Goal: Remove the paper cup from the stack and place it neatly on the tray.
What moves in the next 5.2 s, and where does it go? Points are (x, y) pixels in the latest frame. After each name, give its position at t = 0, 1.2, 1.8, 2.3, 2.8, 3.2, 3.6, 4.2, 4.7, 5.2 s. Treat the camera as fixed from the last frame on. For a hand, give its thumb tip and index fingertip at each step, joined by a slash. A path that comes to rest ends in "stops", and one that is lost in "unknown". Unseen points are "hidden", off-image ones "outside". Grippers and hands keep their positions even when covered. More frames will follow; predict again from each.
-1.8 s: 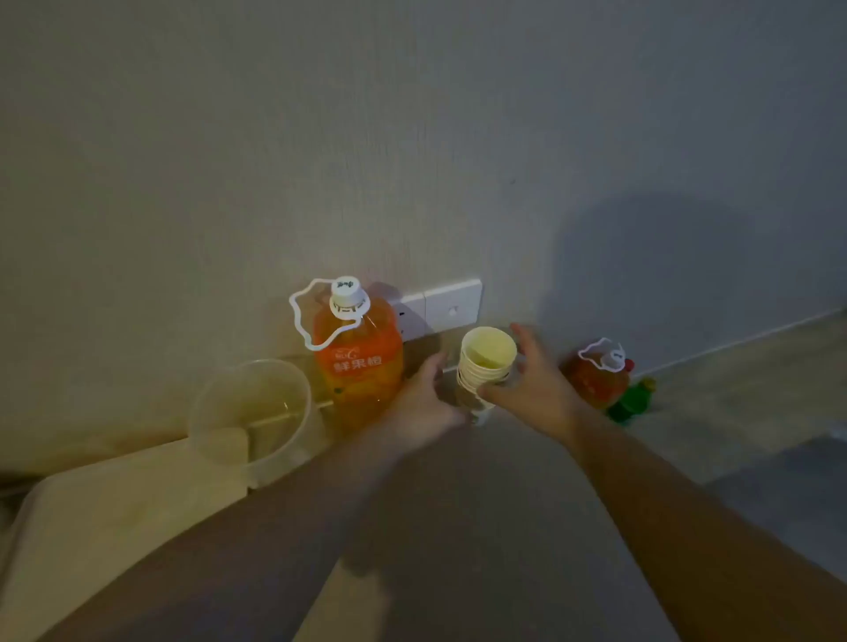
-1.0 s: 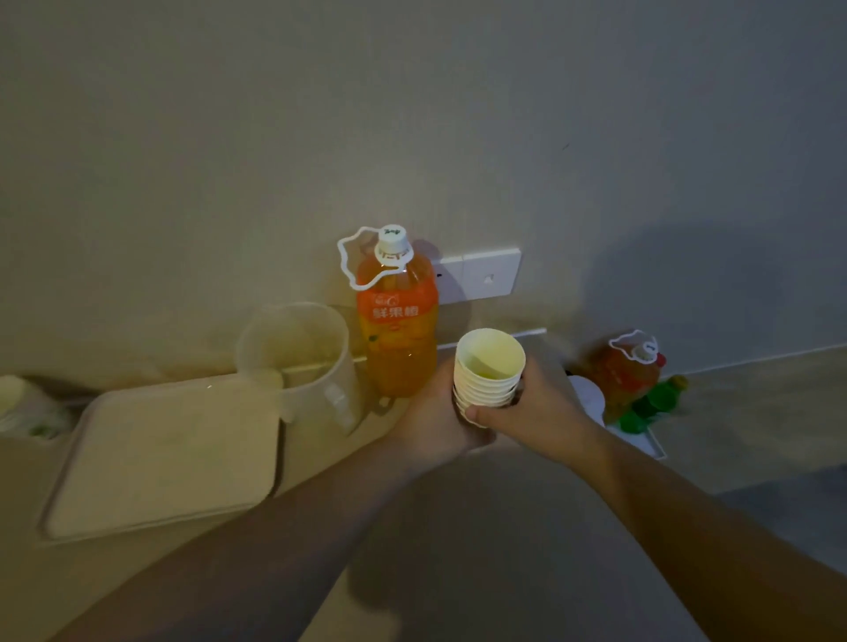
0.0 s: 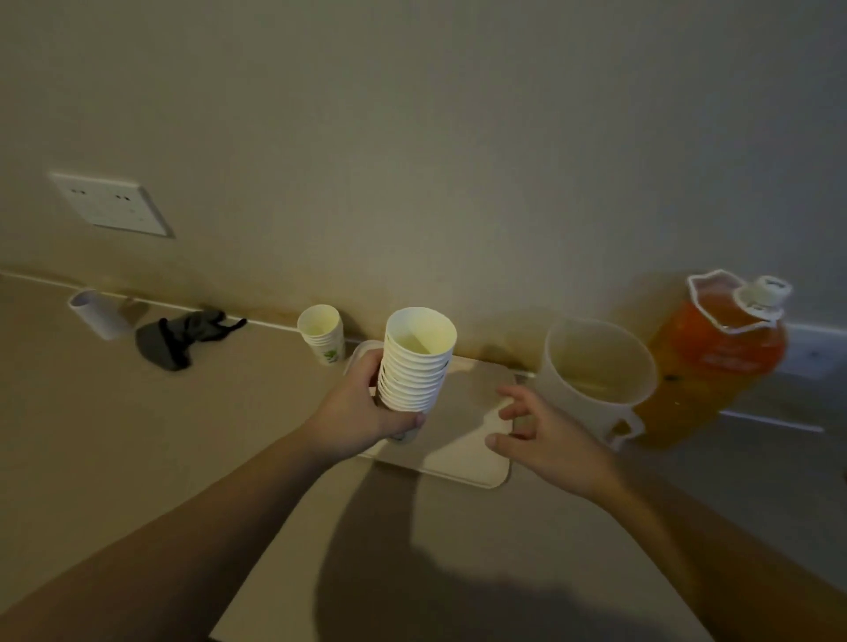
tall stack of paper cups: (414, 373) (349, 407) (313, 556) (326, 521) (288, 473) (277, 445) (274, 432) (276, 424) (271, 395) (271, 400)
white plastic tray: (443, 417) (427, 410) (445, 493) stops
paper cup with small green motifs: hidden hidden hidden hidden hidden (326, 392) (361, 447) (361, 440) (357, 396) (352, 393)
left hand: (424, 422)/(405, 355) (351, 433)/(362, 379) (309, 616)/(340, 492) (344, 549)/(341, 457) (321, 483)/(284, 418) (301, 457)/(265, 389) (303, 444)/(258, 389) (303, 443)/(260, 381) (299, 413)/(254, 355) (208, 365)/(199, 352)
right hand: (485, 437)/(495, 385) (484, 426)/(502, 402) (521, 528)/(536, 496) (344, 506)/(376, 428) (305, 434)/(309, 400) (317, 389)/(341, 347) (341, 455)/(361, 397) (345, 452)/(363, 391) (340, 405)/(365, 352) (337, 407)/(353, 352)

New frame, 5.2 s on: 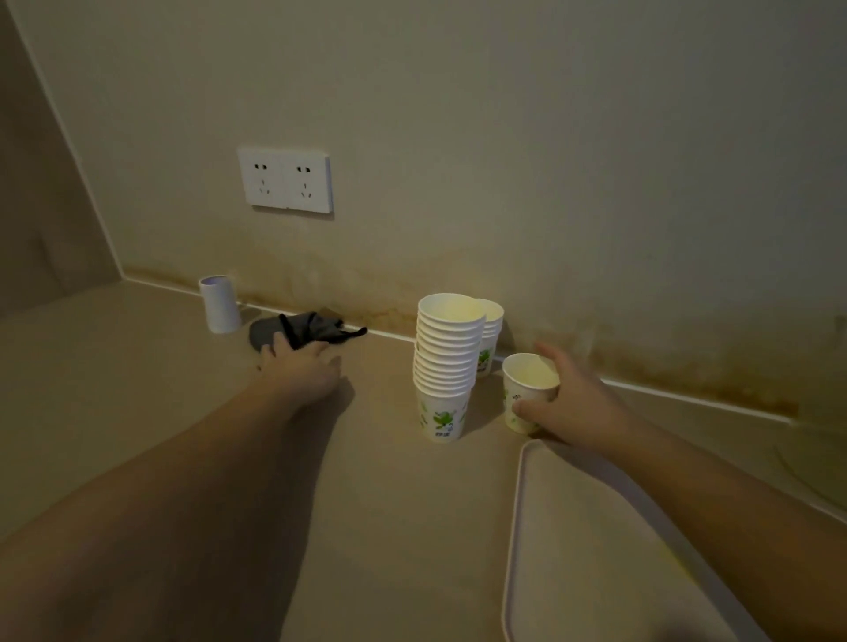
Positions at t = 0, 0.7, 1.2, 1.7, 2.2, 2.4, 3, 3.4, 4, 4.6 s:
white plastic tray: (648, 556) (648, 556) (648, 556) (660, 567) (693, 560) (686, 560) (679, 571) (708, 577) (721, 598) (721, 598)
dark gray cloth: (298, 330) (334, 426) (664, 471) (653, 539) (603, 542) (739, 570) (794, 614) (615, 504) (508, 485) (288, 368)
left hand: (338, 352)/(323, 344) (324, 405)/(327, 399) (645, 445)/(682, 434) (542, 462)/(521, 437) (530, 474)/(528, 449) (527, 474)/(522, 464) (528, 460)/(522, 449) (539, 467)/(532, 455) (495, 476)/(520, 432) (298, 374)/(287, 317)
right hand: (515, 402)/(534, 337) (549, 431)/(537, 398) (661, 427)/(639, 401) (634, 546)/(609, 514) (615, 550)/(587, 501) (756, 586)/(724, 535) outside/(779, 582) (627, 511)/(599, 479) (515, 463)/(495, 411) (439, 432)/(423, 397)

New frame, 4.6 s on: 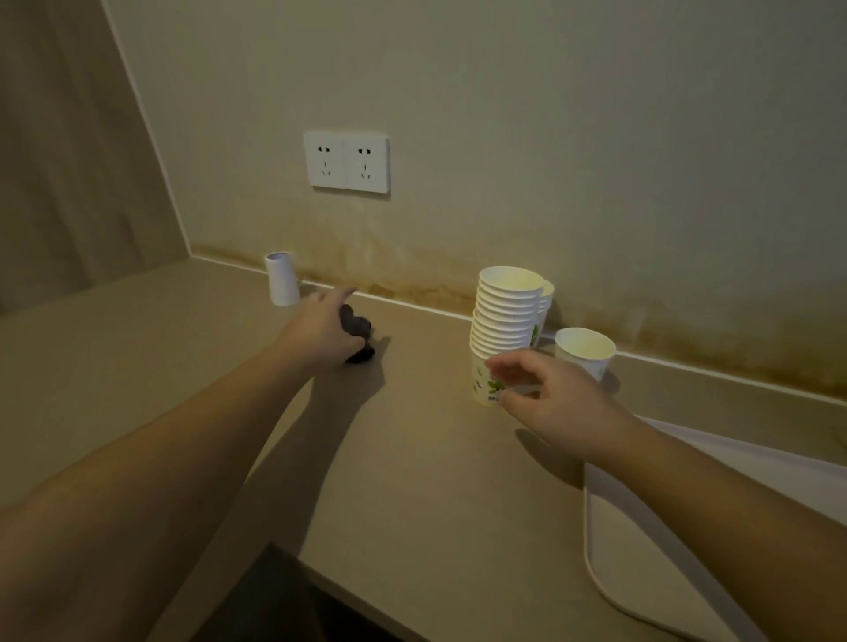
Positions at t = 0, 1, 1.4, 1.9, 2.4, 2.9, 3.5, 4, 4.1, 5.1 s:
tall stack of paper cups: (503, 332) (499, 327) (514, 330) (495, 323) (511, 331) (559, 378) (567, 386) (520, 368) (513, 370) (510, 371)
paper cup with small green motifs: (581, 359) (576, 364) (629, 399) (571, 382) stops
paper cup with small green motifs: hidden hidden hidden hidden hidden hidden (629, 324) (670, 360) (658, 393) (648, 397)
left hand: (362, 339)/(350, 287) (528, 375)/(479, 322) (544, 374)/(501, 329) (522, 369)/(482, 321) (540, 389)/(497, 307) (587, 426)/(565, 280) (576, 433)/(584, 298) (547, 401)/(497, 288) (542, 399)/(483, 291) (543, 403)/(477, 295)
right hand: (497, 392)/(483, 359) (567, 368)/(596, 314) (621, 408)/(646, 343) (565, 396)/(592, 339) (569, 351)/(599, 286) (593, 323)/(589, 311) (642, 308)/(641, 291) (651, 349)/(685, 294) (641, 384)/(669, 325) (641, 400)/(662, 340)

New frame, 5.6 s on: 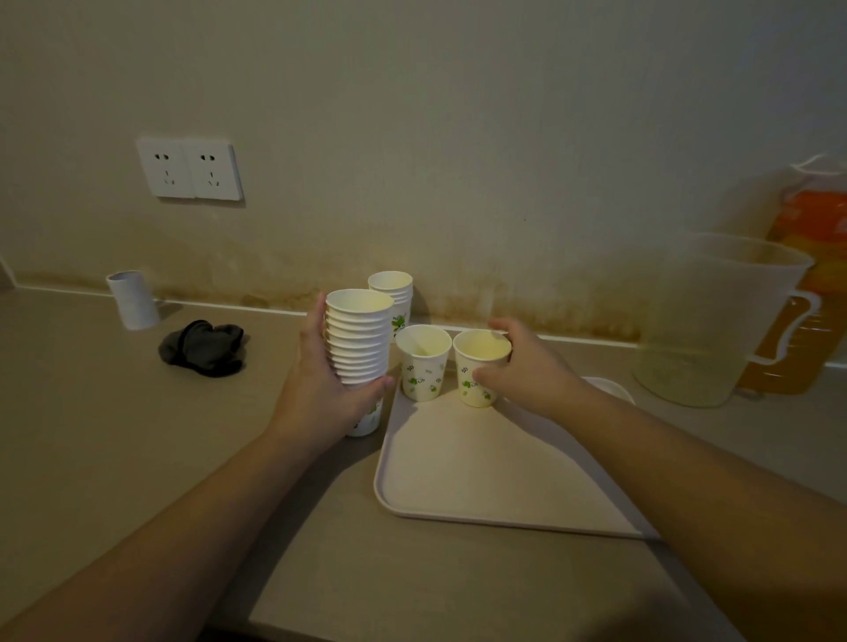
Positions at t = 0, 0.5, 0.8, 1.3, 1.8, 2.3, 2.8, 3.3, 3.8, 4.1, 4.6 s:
tall stack of paper cups: (360, 359) (376, 344) (427, 371) (448, 372) (423, 371) (408, 368) (406, 367) (410, 369) (414, 368) (473, 380) (525, 399)
paper cup with green print: hidden hidden hidden (530, 287) (553, 376) (542, 374) (543, 372) (542, 370) (542, 371) (557, 375) (557, 375)
left hand: (392, 385)/(318, 292) (407, 380)/(345, 276) (448, 412)/(427, 291) (476, 410)/(450, 289) (459, 396)/(400, 295) (448, 393)/(381, 298) (445, 391)/(377, 296) (448, 393)/(382, 296) (455, 394)/(387, 293) (502, 414)/(466, 307) (553, 439)/(548, 328)
right hand: (477, 373)/(491, 317) (463, 319)/(480, 277) (441, 322)/(446, 287) (544, 260)/(555, 240) (533, 365)/(550, 314) (526, 370)/(542, 317) (531, 373)/(542, 319) (532, 375)/(540, 321) (529, 380)/(539, 319) (531, 308)/(529, 272) (545, 352)/(536, 310)

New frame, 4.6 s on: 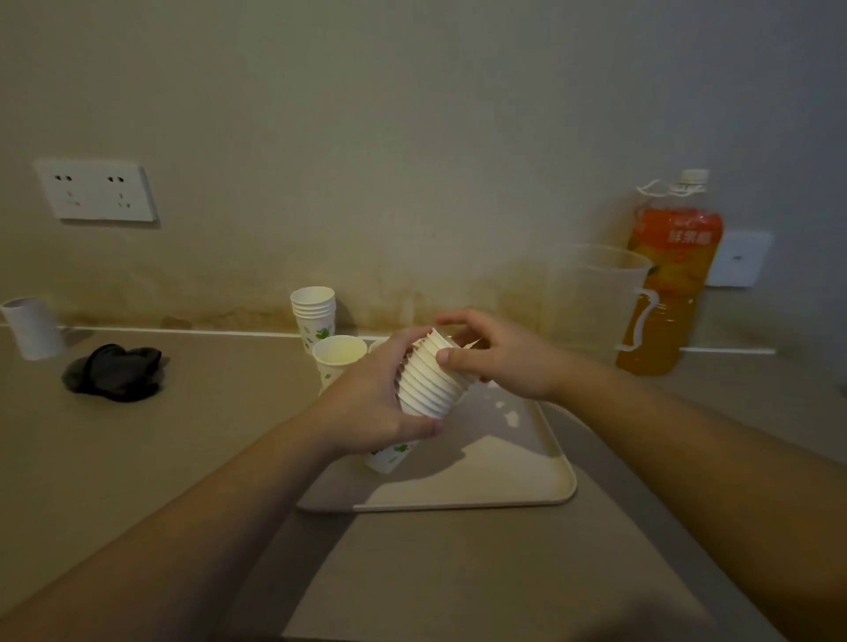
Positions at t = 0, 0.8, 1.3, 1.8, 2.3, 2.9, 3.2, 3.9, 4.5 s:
tall stack of paper cups: (421, 394) (413, 394) (410, 392) (399, 383) (392, 381) stops
paper cup with green print: hidden (467, 328) (505, 333) (501, 375) stops
left hand: (446, 427)/(438, 330) (437, 420)/(415, 328) (438, 417)/(409, 321) (428, 404)/(389, 313) (421, 403)/(381, 313) (420, 402)/(380, 313) (423, 402)/(380, 314) (416, 398)/(374, 309) (416, 401)/(375, 310)
right hand: (432, 351)/(431, 315) (478, 328)/(480, 301) (533, 318)/(513, 291) (514, 367)/(500, 343) (490, 378)/(513, 325) stops

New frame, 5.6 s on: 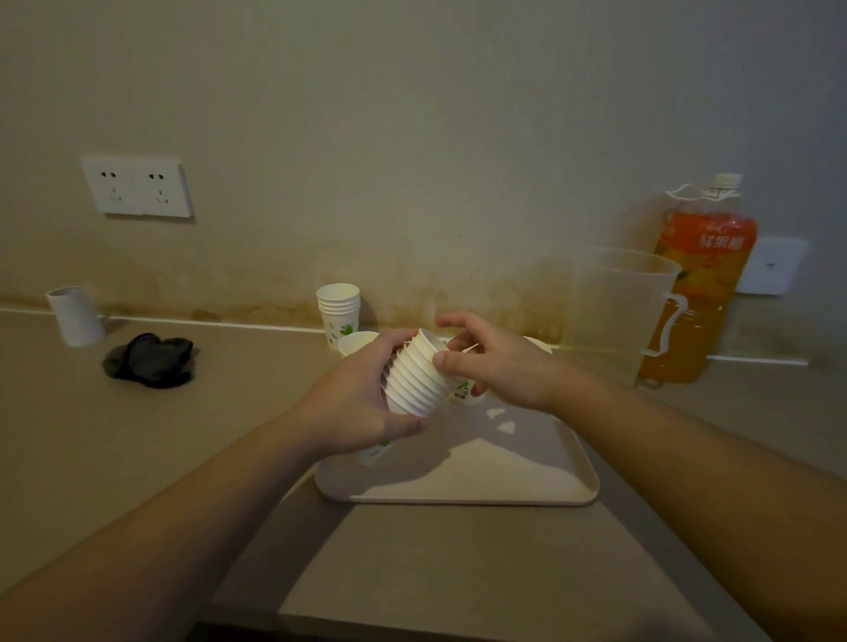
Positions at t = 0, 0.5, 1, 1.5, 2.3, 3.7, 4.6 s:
tall stack of paper cups: (408, 392) (341, 391) (294, 388) (294, 394) (285, 394) (287, 394) (359, 391)
paper cup with green print: hidden (424, 324) (373, 403) (360, 409) (359, 405) (355, 401) hidden
left hand: (426, 425)/(423, 336) (368, 410)/(339, 325) (328, 400)/(273, 321) (324, 405)/(260, 329) (319, 406)/(262, 343) (323, 411)/(269, 339) (381, 428)/(368, 334)
right hand: (431, 355)/(434, 319) (438, 299)/(447, 267) (360, 389)/(371, 335) (351, 417)/(371, 347) (353, 420)/(378, 367) (358, 416)/(392, 343) (383, 356)/(388, 322)

